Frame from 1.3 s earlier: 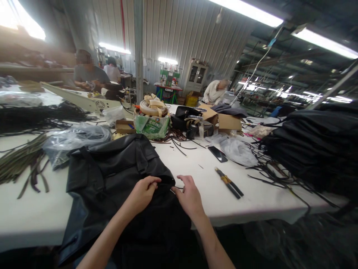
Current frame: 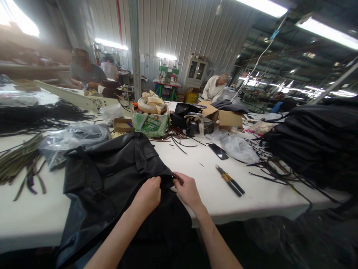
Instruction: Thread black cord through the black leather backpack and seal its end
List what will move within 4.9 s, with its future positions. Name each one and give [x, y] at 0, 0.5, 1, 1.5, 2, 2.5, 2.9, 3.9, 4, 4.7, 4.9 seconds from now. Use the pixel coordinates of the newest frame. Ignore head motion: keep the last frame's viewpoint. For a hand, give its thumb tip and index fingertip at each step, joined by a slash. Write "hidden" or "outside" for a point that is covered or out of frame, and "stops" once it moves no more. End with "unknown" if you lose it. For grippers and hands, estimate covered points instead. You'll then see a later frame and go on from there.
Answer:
black drawstring cord: [173, 176] [173, 177] hidden hidden hidden hidden hidden hidden hidden [201, 164] [206, 165]
left hand: [156, 188]/[162, 186] [164, 183]/[164, 185] [168, 183]/[169, 184] [161, 181]/[163, 181] [164, 179]/[166, 183] [164, 179]/[167, 184] [165, 180]/[167, 186] [169, 179]/[170, 183] [169, 179]/[170, 184] [169, 187]/[163, 175] [161, 193]/[160, 181]
right hand: [175, 180]/[171, 173] [173, 178]/[170, 174] [173, 177]/[169, 173] [173, 178]/[169, 173] [172, 178]/[169, 172] [172, 178]/[169, 172] [172, 178]/[169, 173] [175, 177]/[171, 174] [175, 176]/[171, 175] [240, 147]/[236, 155] [249, 149]/[249, 152]

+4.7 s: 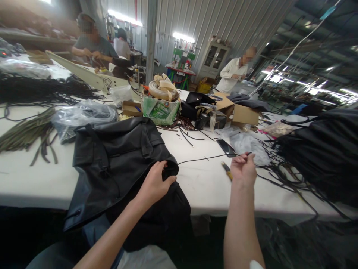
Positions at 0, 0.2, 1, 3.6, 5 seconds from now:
black drawstring cord: [207, 158] [212, 160] [186, 152] [110, 241] [150, 189]
left hand: [172, 175]/[168, 164] [164, 180]/[165, 169] [160, 172]/[168, 169] [110, 212]/[116, 198] [139, 182]/[141, 186]
right hand: [254, 146]/[248, 154] [264, 150]/[264, 153] [176, 164]/[168, 166] [121, 247]/[115, 241] [157, 190]/[154, 193]

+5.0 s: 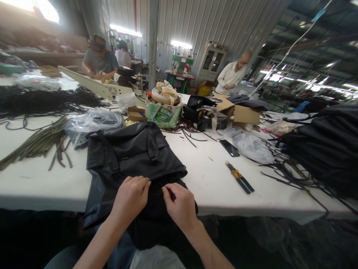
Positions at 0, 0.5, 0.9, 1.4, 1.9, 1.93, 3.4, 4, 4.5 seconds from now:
black leather backpack: [138, 178] [138, 179] [138, 179] [136, 180] [143, 191] stops
black drawstring cord: [159, 188] [156, 186] [154, 183] [155, 181] [161, 169] [162, 170] [146, 167] [147, 162] [147, 162]
left hand: [149, 182]/[151, 186] [149, 182]/[151, 185] [148, 180]/[152, 180] [153, 173]/[155, 177] [118, 158]/[113, 161] [114, 158]/[107, 161] [149, 159]/[146, 162] [149, 161]/[149, 162] [152, 161]/[154, 161]
right hand: [166, 189]/[163, 192] [161, 186]/[161, 192] [158, 183]/[157, 191] [160, 181]/[159, 183] [160, 165]/[156, 164] [162, 164]/[158, 163] [150, 162]/[147, 167] [147, 165]/[145, 172] [146, 166]/[145, 175]

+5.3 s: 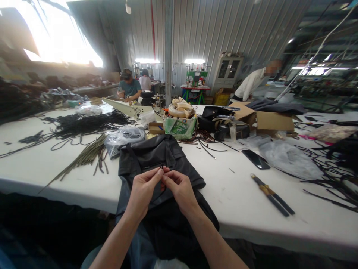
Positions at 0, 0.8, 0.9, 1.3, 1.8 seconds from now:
black drawstring cord: [162, 169] [161, 171] [160, 170] [164, 159] [176, 159]
left hand: [166, 170]/[167, 169] [165, 171]/[166, 171] [163, 169]/[165, 169] [167, 156]/[172, 160] [178, 158]/[183, 164]
right hand: [162, 176]/[162, 183] [160, 180]/[158, 179] [160, 183]/[157, 177] [167, 194]/[171, 178] [155, 210]/[159, 187]

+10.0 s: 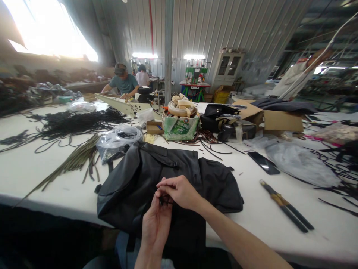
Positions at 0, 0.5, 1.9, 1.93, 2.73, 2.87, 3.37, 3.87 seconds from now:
black drawstring cord: [164, 197] [162, 197] [179, 188] [179, 188] [182, 188] [183, 188] [182, 190] [175, 190]
left hand: [157, 194]/[158, 191] [159, 196]/[160, 184] [170, 187]/[175, 183] [171, 187]/[176, 184] [173, 189]/[178, 193] [175, 189]/[179, 193] [174, 192]/[178, 194] [173, 195]/[172, 196]
right hand: [160, 189]/[156, 190] [160, 204]/[153, 195] [182, 192]/[177, 186] [182, 192]/[177, 186] [180, 194]/[174, 187] [180, 192]/[174, 187] [178, 195]/[173, 188] [176, 198]/[169, 189]

